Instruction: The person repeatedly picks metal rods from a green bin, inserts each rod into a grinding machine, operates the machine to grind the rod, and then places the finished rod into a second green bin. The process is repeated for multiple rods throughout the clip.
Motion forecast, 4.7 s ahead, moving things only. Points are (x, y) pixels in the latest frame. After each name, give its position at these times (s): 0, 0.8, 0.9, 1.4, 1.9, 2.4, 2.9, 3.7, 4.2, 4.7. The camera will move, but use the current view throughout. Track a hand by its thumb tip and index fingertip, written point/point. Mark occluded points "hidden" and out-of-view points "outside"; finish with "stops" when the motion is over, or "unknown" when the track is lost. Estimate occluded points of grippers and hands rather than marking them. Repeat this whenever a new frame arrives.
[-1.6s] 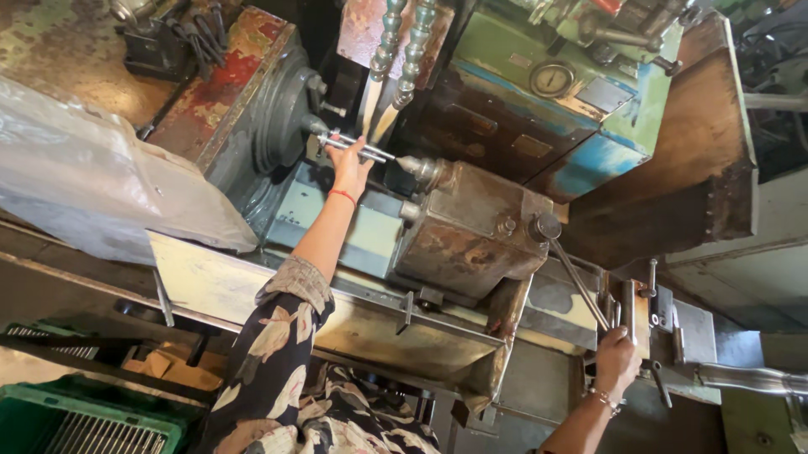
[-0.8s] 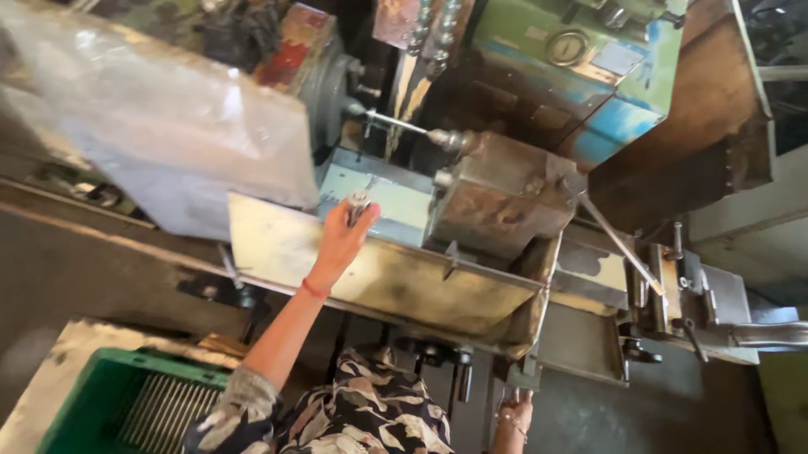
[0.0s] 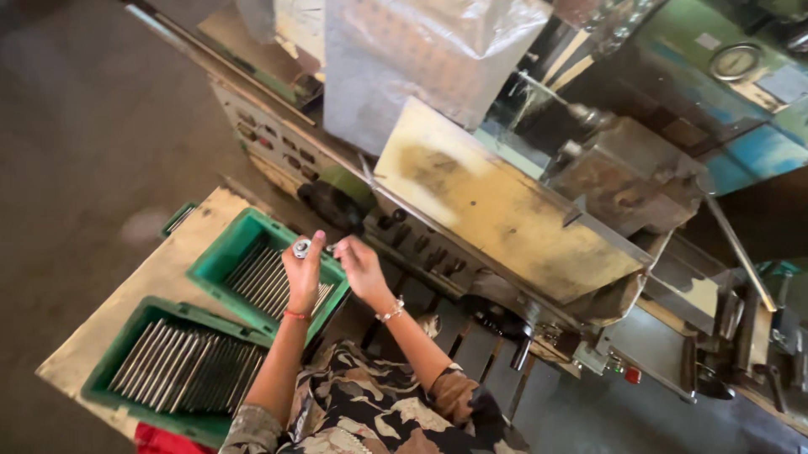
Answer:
steel rod: (300, 251) (294, 275) (297, 281) (280, 273) (313, 297) (309, 311) stops
ring-shaped driving dog clamp: (303, 248) (295, 273) (299, 278) (279, 271) (343, 230) (425, 305) (405, 305) (413, 329) (404, 337) (391, 309)
left hand: (321, 232)/(316, 252) (321, 259)/(307, 274) (321, 265)/(300, 277) (296, 245)/(286, 272) (324, 291)/(316, 290) (306, 312)/(305, 314) (257, 355)/(252, 364) (271, 357)/(267, 357) (268, 371)/(263, 367) (246, 333)/(243, 328)
right hand: (341, 237)/(338, 253) (333, 260)/(325, 274) (332, 264)/(326, 274) (316, 260)/(305, 263) (371, 242)/(364, 238) (443, 318)/(440, 313) (425, 316)/(421, 312) (430, 341)/(425, 337) (419, 348)/(416, 344) (409, 318)/(405, 313)

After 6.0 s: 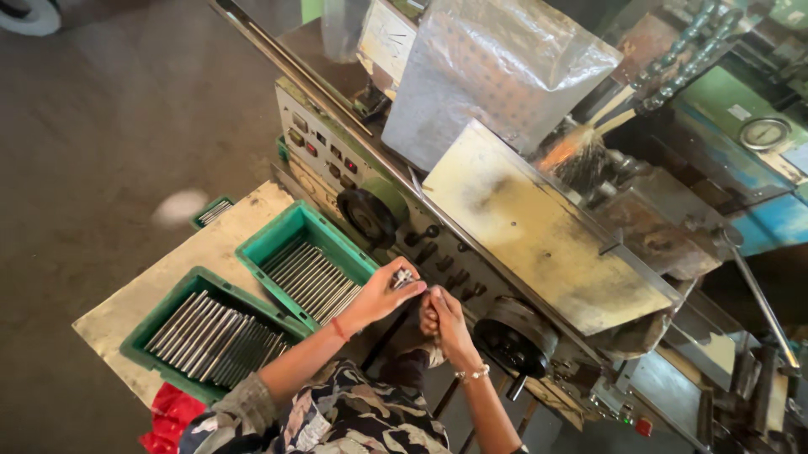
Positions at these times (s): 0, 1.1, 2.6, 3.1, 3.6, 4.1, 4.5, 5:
steel rod: hidden hidden (597, 139) (591, 140) (589, 155) (574, 143) stops
steel rod: (400, 279) (419, 290) (579, 182) (580, 165) (593, 159) (586, 143) stops
ring-shaped driving dog clamp: (403, 277) (421, 288) hidden (580, 144) (589, 136) (568, 130) stops
ring-shaped driving dog clamp: hidden hidden hidden (572, 126) (581, 129) (555, 129) stops
long steel tailstock lever: (765, 306) (765, 306) (758, 286) (745, 302) (750, 304) (751, 303) (747, 306) (748, 311)
small metal wrench: (425, 290) (448, 316) hidden hidden hidden hidden hidden hidden
left hand: (423, 287)/(414, 282) (444, 298)/(436, 297) (605, 150)/(588, 145) (602, 132)/(593, 127) (611, 132)/(594, 126) (593, 126)/(570, 118) stops
right hand: (435, 293)/(430, 309) (438, 323)/(432, 337) (774, 303)/(780, 323) (778, 337)/(764, 365) (796, 343)/(777, 363) (793, 343)/(776, 362) (778, 350)/(762, 367) (777, 364)/(760, 380)

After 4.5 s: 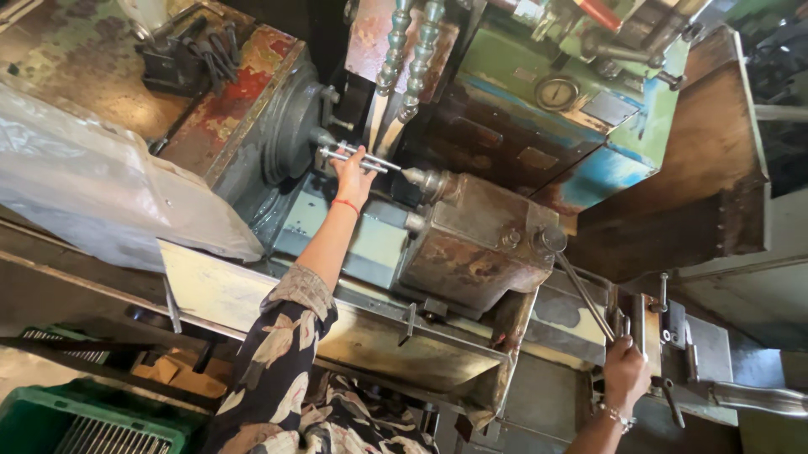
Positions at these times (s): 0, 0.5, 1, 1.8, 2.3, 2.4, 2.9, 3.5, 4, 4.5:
steel rod: (353, 160) (355, 163) (356, 164) (354, 249) (169, 353) (150, 372) outside outside outside outside
ring-shaped driving dog clamp: (324, 153) (324, 155) (326, 155) (363, 233) (183, 336) (166, 355) (77, 434) outside (59, 448) outside
long steel tailstock lever: (586, 296) (588, 302) (594, 306) (595, 314) stops
left hand: (367, 137)/(343, 131) (365, 136)/(342, 133) (366, 134)/(343, 129) (381, 254)/(363, 257) (204, 337)/(187, 341) (183, 357)/(157, 352) (102, 402)/(106, 432) (57, 453)/outside outside outside
right hand: (627, 327)/(620, 343) (630, 341)/(621, 357) (620, 342)/(633, 343) (503, 428)/(490, 426) (488, 431)/(478, 437) (459, 420)/(449, 419) (141, 406)/(141, 424) outside (106, 452)/(108, 437) outside

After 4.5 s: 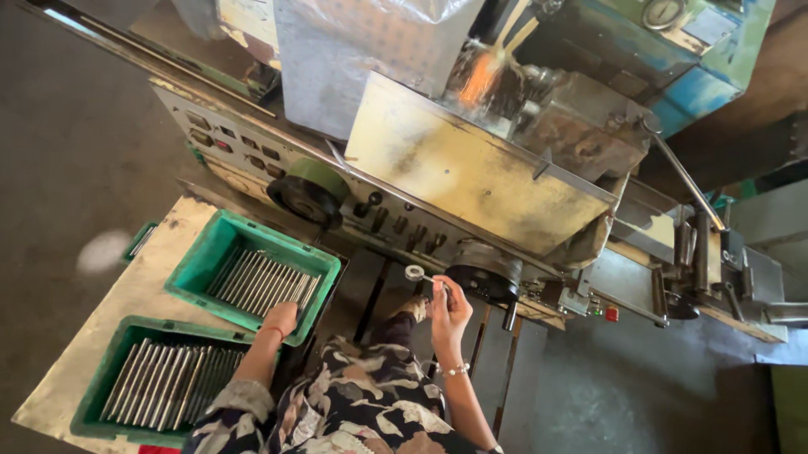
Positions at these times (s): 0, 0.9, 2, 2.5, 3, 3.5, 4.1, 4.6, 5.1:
steel rod: hidden (237, 364) (351, 269) (376, 270) (372, 308) (347, 319) (382, 287) (390, 283) (382, 314)
ring-shaped driving dog clamp: (415, 272) (406, 291) (372, 256) (382, 256) (385, 298) (370, 272) (388, 279) (395, 279) (392, 300)
small metal wrench: hidden hidden hidden hidden hidden (396, 287) (421, 297) (420, 313) (418, 320)
left hand: (301, 307)/(302, 304) (241, 347)/(243, 340) (354, 267)/(354, 260) (384, 271)/(381, 248) (395, 313)/(390, 288) (385, 273)/(377, 277) (414, 287)/(401, 284) (411, 286)/(404, 288) (411, 303)/(401, 311)
right hand: (437, 284)/(435, 279) (428, 300)/(423, 294) (400, 263)/(393, 258) (407, 272)/(406, 263) (407, 281)/(407, 303) (394, 285)/(399, 284) (410, 300)/(419, 294) (408, 331)/(403, 335) (412, 327)/(409, 349)

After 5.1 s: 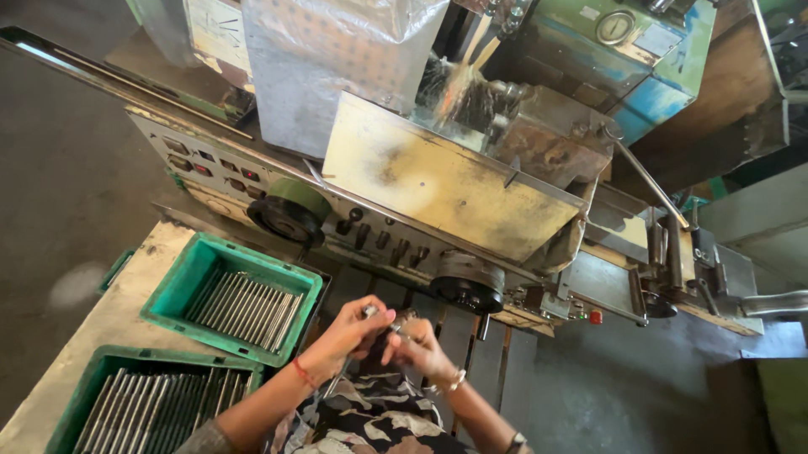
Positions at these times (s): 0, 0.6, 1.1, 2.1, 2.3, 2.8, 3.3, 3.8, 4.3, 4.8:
steel rod: hidden hidden (485, 59) (459, 84) (456, 93) (467, 94) (446, 90) (446, 88) (453, 57) (379, 169)
steel rod: (361, 325) (381, 306) (463, 204) (468, 101) (468, 104) (485, 86) (467, 79) stops
ring-shaped driving dog clamp: hidden hidden hidden (443, 68) (445, 70) (456, 67) (432, 73) (431, 73) (454, 29) (382, 163)
ring-shaped driving dog clamp: (371, 311) (392, 266) (497, 174) hidden hidden (469, 70) (445, 69) (444, 69) (447, 62) (452, 53)
long steel tailstock lever: (650, 182) (650, 182) (650, 182) (638, 186) (640, 182) (645, 173) stops
small metal wrench: (399, 330) (416, 285) (512, 218) (630, 276) (631, 273) (634, 267) (638, 260) hidden hidden hidden
left hand: (389, 312)/(381, 321) (404, 267)/(401, 273) (512, 181)/(500, 190) (469, 70)/(465, 66) (468, 70)/(462, 71) (484, 69)/(467, 68) (466, 68)/(443, 63) (466, 64)/(440, 62) (480, 38)/(468, 38) (400, 166)/(391, 171)
right hand: (392, 337)/(391, 360) (411, 299)/(416, 311) (502, 214)/(496, 225) (675, 213)/(667, 237) (678, 210)/(670, 231) (689, 203)/(677, 225) (689, 202)/(679, 222) (679, 213)/(671, 231) (562, 301)/(548, 310) (546, 291)/(536, 295)

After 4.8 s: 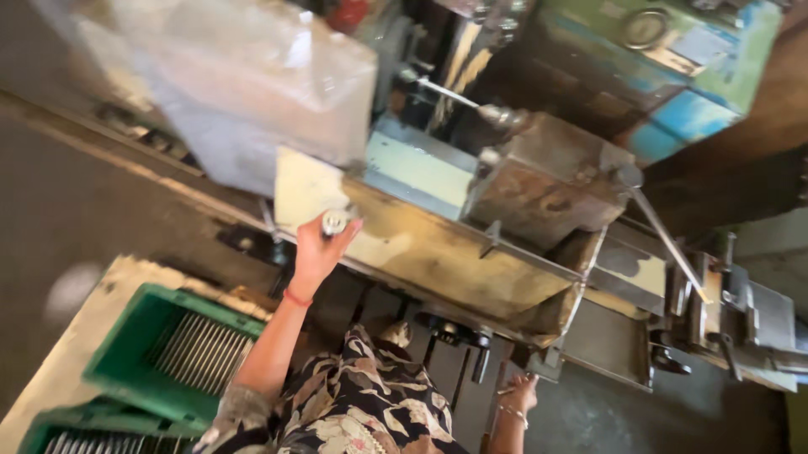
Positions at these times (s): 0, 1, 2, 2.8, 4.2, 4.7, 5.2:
steel rod: (332, 226) (201, 358) (178, 370) (182, 377) (234, 368) (213, 356) (195, 362)
ring-shaped driving dog clamp: (335, 221) (199, 358) (174, 371) (173, 381) (274, 337) (335, 358) (348, 362)
left hand: (357, 224)/(346, 228) (225, 339)/(205, 362) (193, 349)/(188, 380) (200, 355)/(178, 383) (228, 378)/(232, 370) (228, 388)/(233, 378) (157, 426)/(157, 407)
right hand: (536, 352)/(525, 353) (240, 334)/(240, 350) (219, 341)/(224, 361) (202, 351)/(210, 367) (300, 346)/(303, 332) (354, 367)/(358, 358) (364, 370)/(366, 362)

